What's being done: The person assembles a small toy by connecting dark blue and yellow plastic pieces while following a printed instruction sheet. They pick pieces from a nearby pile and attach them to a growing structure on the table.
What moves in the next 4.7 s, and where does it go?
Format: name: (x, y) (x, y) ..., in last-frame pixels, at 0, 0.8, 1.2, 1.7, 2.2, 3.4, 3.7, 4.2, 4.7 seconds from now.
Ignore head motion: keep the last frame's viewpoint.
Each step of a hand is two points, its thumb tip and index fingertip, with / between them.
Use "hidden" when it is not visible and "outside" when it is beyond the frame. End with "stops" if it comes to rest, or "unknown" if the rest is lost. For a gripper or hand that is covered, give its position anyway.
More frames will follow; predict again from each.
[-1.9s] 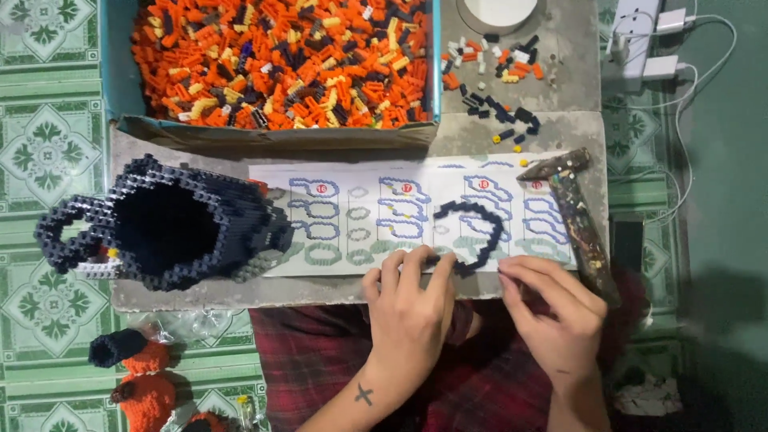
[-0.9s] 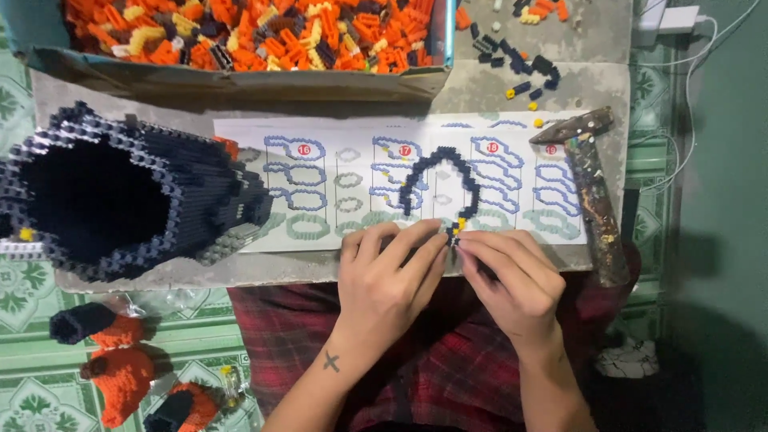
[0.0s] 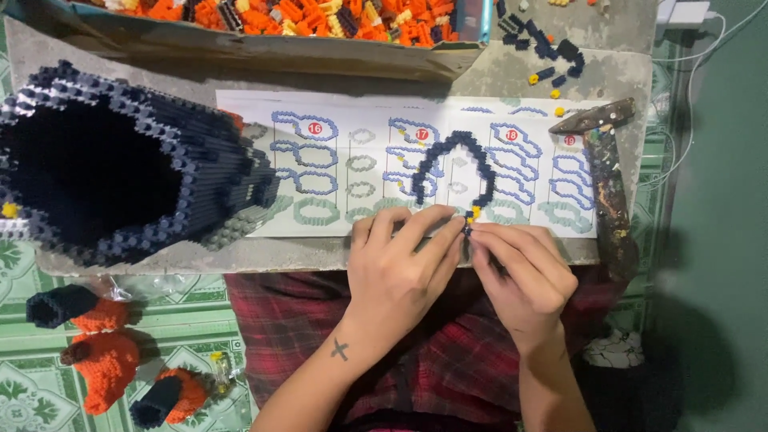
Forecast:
curved dark blue and yellow brick assembly: (455, 180) (459, 173) (464, 173) (502, 206) (490, 209) (484, 208) (484, 211) (492, 211) (490, 198)
left hand: (463, 230)/(464, 217) (458, 237)/(462, 212) (459, 239)/(465, 213) (447, 247)/(454, 228) (407, 234)/(419, 235) (417, 229)/(431, 199) (421, 230)/(428, 201) (415, 225)/(429, 197) (409, 226)/(421, 210)
right hand: (478, 229)/(472, 233) (478, 243)/(477, 227) (485, 240)/(475, 222) (457, 225)/(461, 210) (456, 236)/(464, 198) (452, 247)/(460, 224) (454, 250)/(453, 227) (543, 131)/(561, 110) (531, 48)/(529, 33)

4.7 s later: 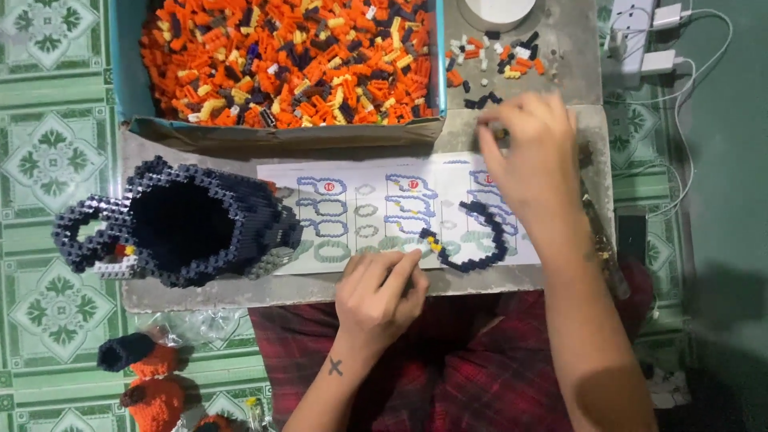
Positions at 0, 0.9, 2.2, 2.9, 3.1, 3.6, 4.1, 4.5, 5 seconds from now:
curved dark blue and yellow brick assembly: (466, 238) (463, 238) (421, 218) (419, 226) (417, 225) (416, 224) (416, 223) (440, 225) (453, 224)
small dark blue brick: hidden (474, 244) (487, 258) (448, 265) (445, 265) (444, 260) hidden hidden hidden
left hand: (408, 263)/(414, 250) (424, 261)/(435, 251) (443, 261)/(432, 246) (434, 266)/(442, 257) (433, 266)/(440, 257) (437, 264)/(441, 254) (429, 268)/(433, 248) (401, 269)/(410, 270) (371, 248)/(376, 249)
right hand: (485, 130)/(481, 121) (472, 240)/(476, 241) (486, 252)/(491, 252) (457, 264)/(453, 268) (451, 267)/(448, 271) (451, 268)/(449, 262) (454, 278)/(446, 263) (453, 244)/(445, 241) (435, 250)/(434, 242)

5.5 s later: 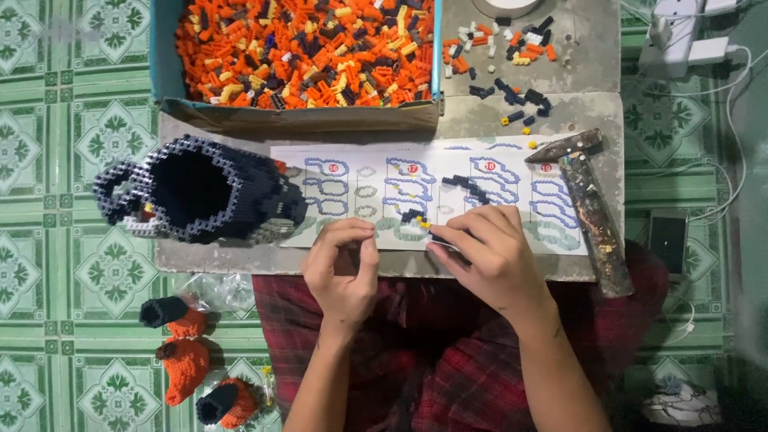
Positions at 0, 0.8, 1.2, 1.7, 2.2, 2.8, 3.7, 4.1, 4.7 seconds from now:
curved dark blue and yellow brick assembly: (451, 210) (438, 222) (420, 262) (409, 249) (417, 261) (424, 232) (421, 227) (422, 228) (428, 228)
small dark blue brick: hidden hidden hidden (479, 114) (464, 201) (443, 223) (439, 224) (436, 225) hidden
left hand: (371, 231)/(374, 233) (399, 237)/(390, 217) (393, 233)/(393, 217) (352, 246)/(343, 239) (401, 261)/(399, 236) (420, 252)/(426, 222) (424, 242)/(422, 223) (424, 242)/(422, 223) (422, 248)/(424, 223)
right hand: (432, 240)/(431, 231) (422, 255)/(422, 245) (495, 162)/(493, 152) (489, 121)/(492, 110) (478, 226)/(461, 209) (457, 234)/(450, 220) (453, 235)/(447, 223) (454, 239)/(442, 222) (452, 234)/(441, 218)

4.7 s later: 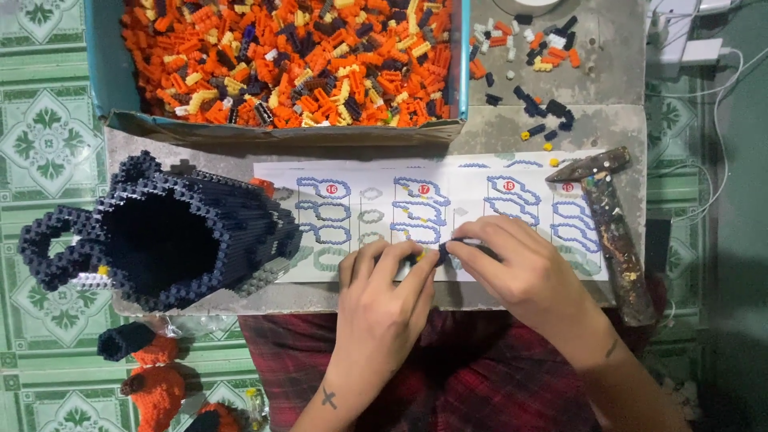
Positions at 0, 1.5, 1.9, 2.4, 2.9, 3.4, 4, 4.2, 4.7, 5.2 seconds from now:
curved dark blue and yellow brick assembly: (439, 258) (446, 276) (460, 277) (438, 294) (454, 278) (454, 284) (462, 286) stops
small dark blue brick: hidden hidden hidden hidden hidden (521, 105) (453, 215) (450, 218) (427, 230) (420, 228)
right hand: (463, 261)/(453, 245) (427, 283)/(424, 247) (430, 311)/(427, 257) (468, 298)/(458, 261) (557, 104)/(548, 92) (539, 110)/(529, 95) (474, 234)/(459, 221) (470, 236)/(459, 221) (447, 241)/(435, 229) (442, 244)/(428, 227)

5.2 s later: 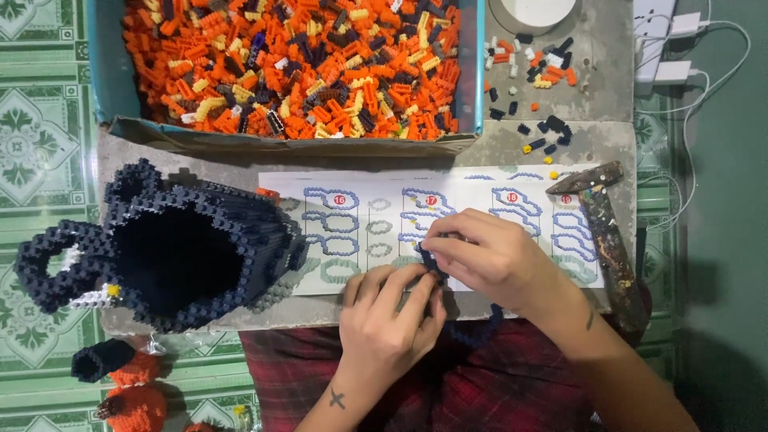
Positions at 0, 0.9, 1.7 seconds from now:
left hand: (431, 290)/(427, 274) (430, 294)/(428, 274) (414, 297)/(415, 286)
right hand: (442, 261)/(429, 245) (439, 257)/(429, 246) (470, 292)/(464, 273)

